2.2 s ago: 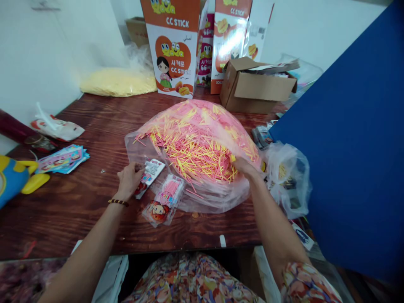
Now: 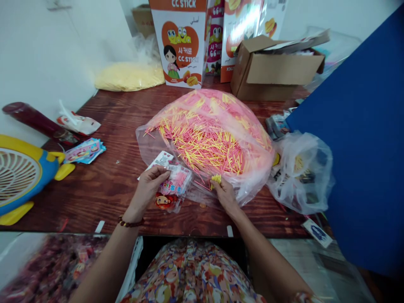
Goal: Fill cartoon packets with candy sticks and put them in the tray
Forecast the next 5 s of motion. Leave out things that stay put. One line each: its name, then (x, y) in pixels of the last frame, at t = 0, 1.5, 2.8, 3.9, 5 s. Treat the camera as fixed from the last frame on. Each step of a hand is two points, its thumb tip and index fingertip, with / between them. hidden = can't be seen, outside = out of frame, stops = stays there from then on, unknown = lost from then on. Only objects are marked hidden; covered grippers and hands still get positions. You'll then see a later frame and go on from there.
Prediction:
clear cartoon packet: (165, 188) (177, 188) (177, 187) (173, 179) (172, 176)
bunch of yellow candy sticks: (216, 180) (190, 173) (185, 170) (178, 168) (173, 162)
left hand: (170, 173)/(167, 173) (184, 186)/(180, 191) (182, 177)/(183, 177) (169, 162)/(174, 164) (178, 168)/(179, 166)
right hand: (212, 179)/(211, 184) (191, 176)/(192, 180) (190, 156)/(182, 150) (188, 133)/(185, 141) (179, 155)/(182, 157)

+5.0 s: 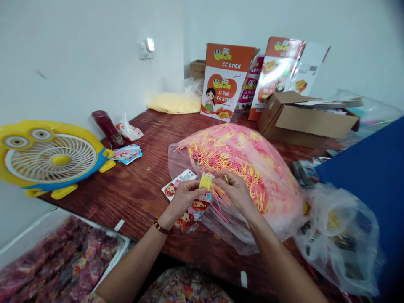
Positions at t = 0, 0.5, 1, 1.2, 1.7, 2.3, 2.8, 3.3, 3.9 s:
clear cartoon packet: (201, 195) (201, 198) (201, 198) (200, 198) (199, 199) (190, 202) (204, 203) (204, 203) (198, 204)
bunch of yellow candy sticks: (205, 183) (206, 186) (206, 187) (206, 185) (205, 187) (196, 186) (207, 193) (207, 194) (200, 198)
left hand: (209, 189)/(208, 188) (209, 193)/(209, 193) (210, 194)/(210, 195) (209, 194)/(210, 192) (206, 196)/(207, 190) (198, 191)/(196, 189) (208, 196)/(209, 194) (204, 190)/(205, 193) (203, 207)/(201, 202)
right hand: (214, 179)/(215, 181) (215, 175)/(225, 184) (215, 178)/(213, 182) (213, 174)/(214, 179) (232, 154)/(234, 158) (242, 186)/(246, 189) (215, 188)/(215, 191) (215, 188)/(216, 194) (204, 198)/(206, 204)

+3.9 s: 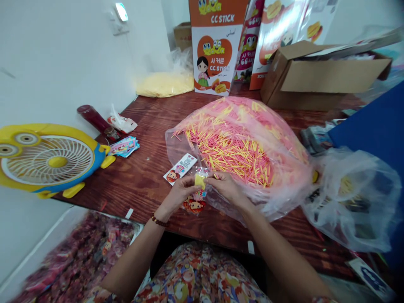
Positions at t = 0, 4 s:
left hand: (203, 190)/(202, 185) (183, 170)/(180, 169)
right hand: (204, 181)/(207, 186) (235, 187)/(234, 190)

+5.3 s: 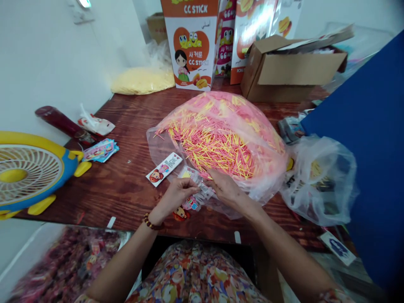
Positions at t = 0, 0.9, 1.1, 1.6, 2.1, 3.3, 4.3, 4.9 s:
clear cartoon packet: (195, 194) (200, 193) (201, 191) (206, 183) (203, 180) (190, 177) (194, 176) (183, 184)
bunch of pink candy sticks: (206, 174) (223, 170) (218, 172) (215, 172) (209, 171) (196, 169) (196, 170) (187, 174)
left hand: (202, 189)/(197, 194) (204, 186)/(205, 189) (206, 184)/(206, 186) (209, 179)/(210, 178) (204, 169)/(208, 167) (191, 161)/(197, 158) (191, 169)/(195, 166) (189, 183)/(187, 182)
right hand: (207, 180)/(204, 180) (217, 168)/(209, 169) (212, 171)/(207, 168) (219, 160)/(212, 158) (212, 154)/(203, 154) (202, 163)/(202, 170) (203, 163)/(204, 169) (188, 178)/(191, 181)

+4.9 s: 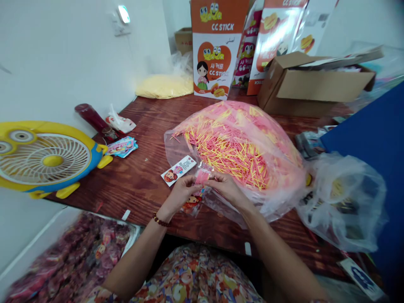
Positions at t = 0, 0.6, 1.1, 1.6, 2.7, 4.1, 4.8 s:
clear cartoon packet: (198, 187) (188, 194) (204, 186) stops
bunch of pink candy sticks: (202, 178) (190, 188) (203, 180) stops
left hand: (206, 186)/(203, 185) (186, 199)/(185, 192) (188, 188)/(185, 180) (183, 171)/(180, 165) (182, 167)/(178, 161) (179, 162)/(178, 161) (175, 159)/(175, 160)
right hand: (205, 182)/(206, 184) (198, 192)/(203, 200) (246, 178)/(241, 178) (268, 169)/(267, 169) unknown

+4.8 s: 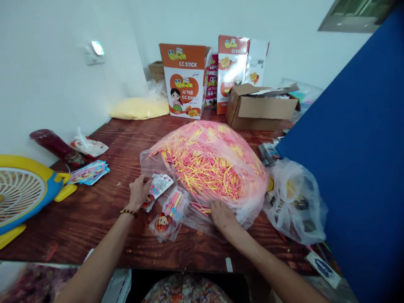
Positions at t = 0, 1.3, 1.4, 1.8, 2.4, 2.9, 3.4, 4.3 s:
clear cartoon packet: (153, 190) (186, 219) (189, 222) (190, 223) (193, 224) (195, 220) (192, 217) (185, 202)
bunch of yellow candy sticks: hidden (217, 204) (217, 202) (207, 199) (211, 194) (216, 191) (208, 195) (196, 196)
left hand: (151, 180)/(151, 181) (188, 204)/(184, 206) (194, 208)/(190, 211) (198, 211)/(195, 217) (197, 212)/(196, 221) (198, 210)/(199, 214) (197, 207)/(198, 208) (193, 193)/(197, 194)
right hand: (215, 211)/(211, 209) (213, 202)/(212, 202) (213, 200)/(212, 199) (204, 205)/(198, 194) (208, 198)/(206, 196) (216, 185)/(215, 183) (205, 193)/(200, 191) (202, 179)/(194, 180)

